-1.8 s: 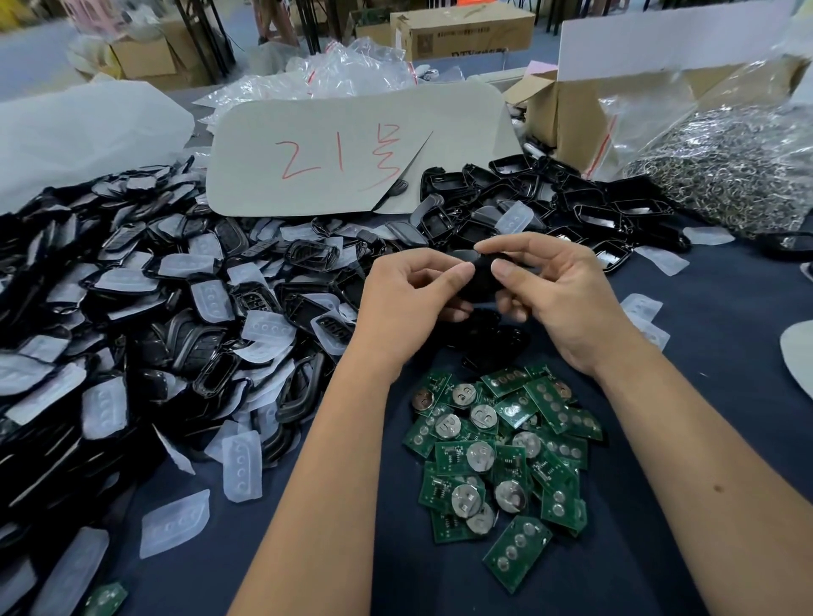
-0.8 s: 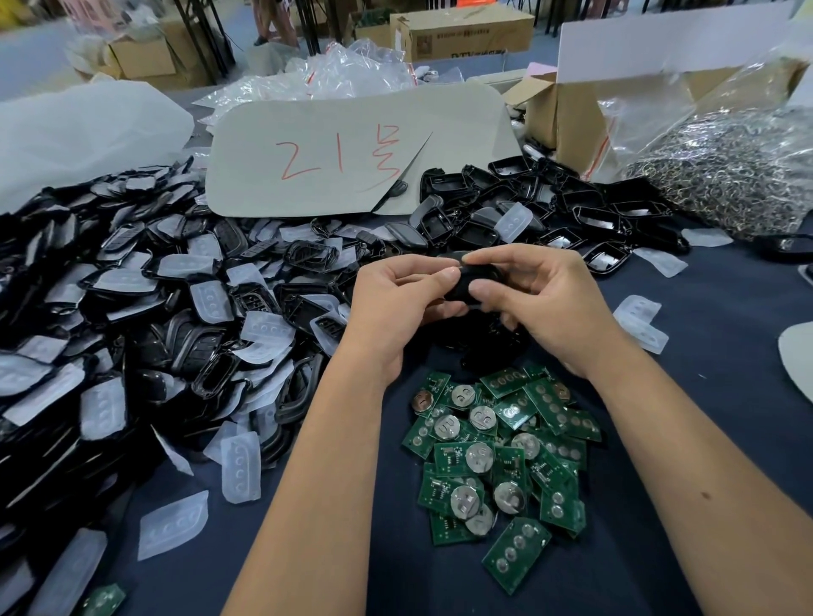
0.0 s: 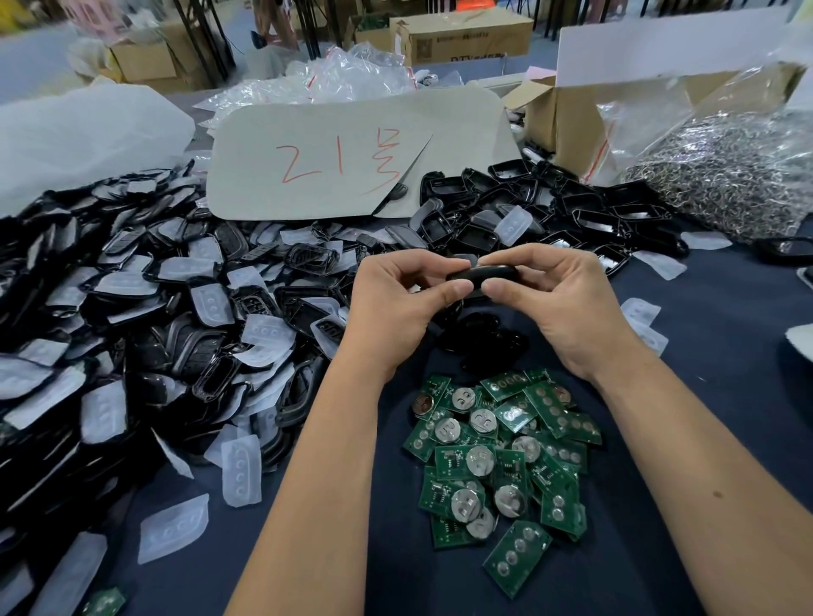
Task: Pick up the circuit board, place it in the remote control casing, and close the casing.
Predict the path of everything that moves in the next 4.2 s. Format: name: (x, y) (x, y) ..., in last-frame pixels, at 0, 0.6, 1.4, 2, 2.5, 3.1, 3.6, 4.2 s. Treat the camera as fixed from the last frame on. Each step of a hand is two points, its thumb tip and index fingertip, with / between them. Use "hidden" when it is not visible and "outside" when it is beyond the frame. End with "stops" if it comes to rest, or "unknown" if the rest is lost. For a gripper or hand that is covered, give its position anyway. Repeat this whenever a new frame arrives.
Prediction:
black remote control: (484, 276) (480, 274) (469, 271) (568, 310) (761, 302) stops
black casing back half: (483, 340) (483, 340) (483, 340) hidden hidden (468, 334) (462, 297) (419, 272)
left hand: (467, 287)/(465, 268) (463, 301)/(450, 259) (490, 301)/(474, 278) (544, 307)/(541, 287) (524, 278)/(545, 266) (470, 330)/(475, 318) (481, 287)/(480, 267) (422, 271)/(446, 255)
right hand: (484, 289)/(484, 263) (469, 293)/(477, 252) (495, 258)/(500, 285) (588, 175)/(567, 218) (556, 208)/(548, 242) (483, 349)/(490, 318) (477, 302)/(490, 284) (496, 371)/(506, 362)

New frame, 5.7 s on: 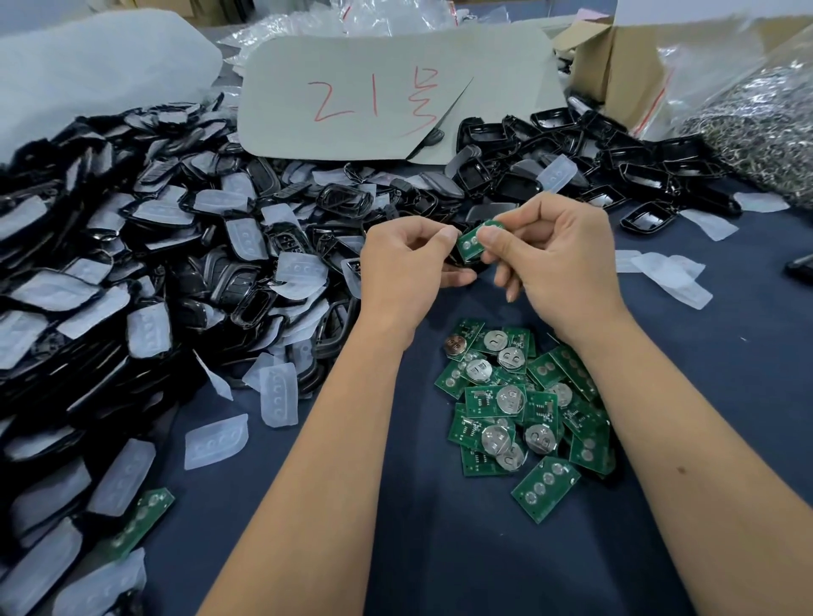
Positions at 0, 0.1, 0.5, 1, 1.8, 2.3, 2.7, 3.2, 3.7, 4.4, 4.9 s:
black casing back half: (460, 254) (461, 254) (471, 258) (470, 252) (474, 237) (221, 166) (124, 187) (337, 147) (480, 273) stops
green circuit board: (478, 241) (477, 243) (472, 257) (470, 252) (474, 240) (229, 170) (134, 188) (342, 156) (480, 273) stops
black casing cover with button pad: hidden hidden hidden hidden hidden hidden (210, 263) (401, 157) (513, 212) (509, 219) (498, 217)
left hand: (446, 236)/(458, 240) (445, 235)/(457, 240) (458, 249)/(458, 248) (460, 254)/(456, 245) (467, 245)/(459, 230) (210, 160)/(220, 145) (107, 186)/(120, 180) (326, 137)/(313, 129) (482, 218)/(484, 204) (491, 228)/(499, 212) (487, 224)/(490, 218)
right hand: (482, 231)/(496, 236) (482, 232)/(498, 237) (476, 238)/(498, 250) (473, 238)/(500, 247) (485, 238)/(499, 248) (304, 223)/(322, 237) (225, 236)/(234, 227) (398, 149)/(402, 187) (520, 210)/(521, 215) (526, 221)/(519, 193) (514, 210)/(517, 191)

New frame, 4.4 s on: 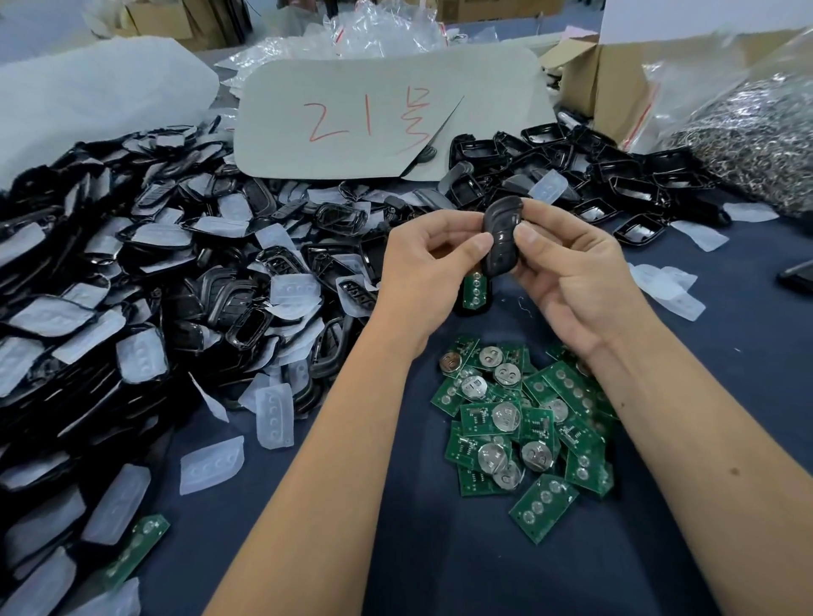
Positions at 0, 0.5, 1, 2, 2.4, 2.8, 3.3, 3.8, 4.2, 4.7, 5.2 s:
black casing back half: (474, 291) (474, 291) (457, 262) (460, 243) (459, 243) (460, 243) (471, 240) (489, 245) (493, 254) (509, 250) (504, 255)
green circuit board: (474, 291) (474, 291) (456, 263) (460, 242) (460, 243) (461, 243) (472, 240) hidden hidden hidden hidden
black casing cover with button pad: (500, 235) (490, 233) (526, 226) (503, 240) (503, 239) (505, 240) (502, 244) (504, 233) (500, 251) (512, 247) (504, 251)
left hand: (483, 245)/(491, 229) (480, 240)/(481, 235) (458, 238)/(446, 221) (454, 241)/(442, 237) (455, 243)/(443, 238) (456, 243)/(444, 240) (471, 240)/(463, 241) (499, 260)/(500, 241) (488, 275)/(498, 250) (493, 269)/(490, 251) (479, 275)/(476, 265)
right hand: (517, 237)/(509, 210) (505, 227)/(508, 207) (537, 214)/(522, 201) (518, 228)/(497, 215) (517, 227)/(498, 214) (519, 225)/(500, 215) (509, 227)/(502, 218) (502, 227)/(506, 220) (504, 230)/(500, 222) (517, 240)/(513, 231) (509, 265)/(510, 240)

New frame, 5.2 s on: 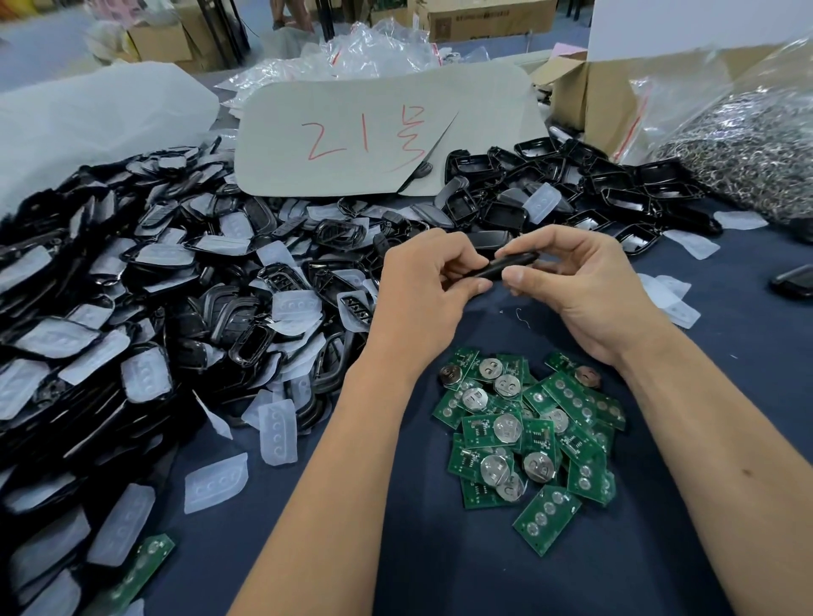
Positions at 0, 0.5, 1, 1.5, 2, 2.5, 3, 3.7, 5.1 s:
black casing back half: (500, 268) (496, 261) (494, 265) (490, 271) (490, 270) (497, 255) (482, 268) (481, 257) outside
black casing cover with button pad: (500, 264) (496, 258) (494, 260) (490, 266) (490, 266) (497, 250) (482, 263) (481, 253) outside
left hand: (477, 288)/(474, 278) (478, 277)/(476, 252) (487, 293)/(481, 253) (479, 298)/(473, 257) (469, 258)/(471, 261) (481, 261)/(478, 246) (475, 288)/(468, 266) (498, 283)/(483, 261) (471, 294)/(462, 276)
right hand: (506, 278)/(506, 254) (500, 265)/(505, 252) (499, 269)/(492, 246) (490, 286)/(489, 249) (482, 291)/(486, 250) (507, 261)/(498, 236) (482, 283)/(477, 252) (502, 241)/(508, 272) (495, 352)/(522, 341)

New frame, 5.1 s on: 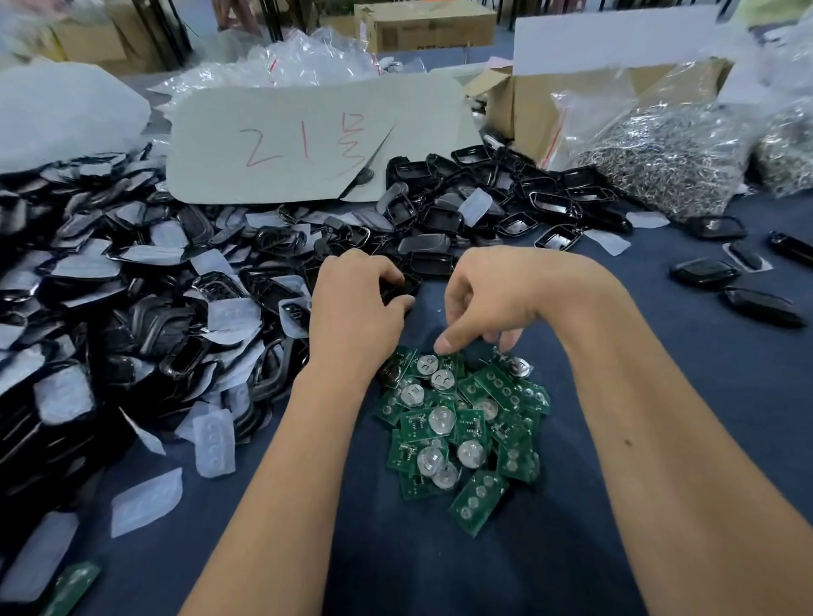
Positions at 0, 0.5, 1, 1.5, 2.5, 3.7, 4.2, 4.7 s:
black casing back half: (396, 291) (383, 276) (397, 260) (404, 273) (413, 279) (184, 210) outside (413, 299)
green circuit board: hidden (432, 354) (439, 245) (423, 252) (418, 276) (189, 212) outside (413, 299)
black casing cover with button pad: hidden hidden hidden hidden hidden hidden (82, 399) (430, 232)
left hand: (410, 295)/(401, 279) (405, 285)/(385, 259) (402, 263)/(405, 256) (392, 278)/(403, 260) (401, 280)/(404, 268) (189, 210)/(184, 193) outside (406, 257)/(390, 245)
right hand: (431, 349)/(457, 338) (416, 336)/(433, 335) (447, 241)/(452, 250) (434, 256)/(424, 238) (428, 266)/(435, 272) (236, 273)/(262, 267) (95, 394)/(68, 400) (453, 214)/(450, 208)

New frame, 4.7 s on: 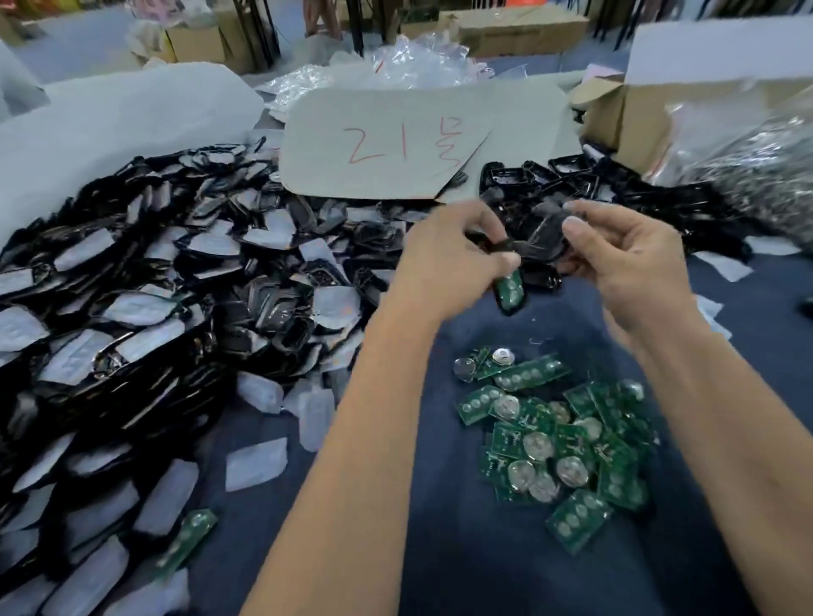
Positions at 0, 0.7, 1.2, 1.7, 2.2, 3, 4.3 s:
black casing back half: (509, 291) (509, 291) (509, 291) (509, 291) (520, 304) (511, 271) (533, 275)
green circuit board: (509, 291) (509, 291) (509, 291) (509, 291) (520, 303) (513, 271) hidden
black casing cover with button pad: (540, 239) (554, 260) (543, 252) (549, 236) (567, 241) (552, 268) (537, 272)
left hand: (513, 261)/(499, 248) (520, 259)/(524, 259) (528, 268)/(523, 264) (538, 249)/(539, 244) (531, 298)/(502, 279) (501, 289)/(501, 271) (526, 295)/(534, 276)
right hand: (565, 223)/(563, 216) (568, 234)/(573, 230) (565, 249)/(564, 238) (567, 232)/(572, 224) (572, 233)/(563, 225) (569, 260)/(547, 252) (541, 258)/(543, 247)

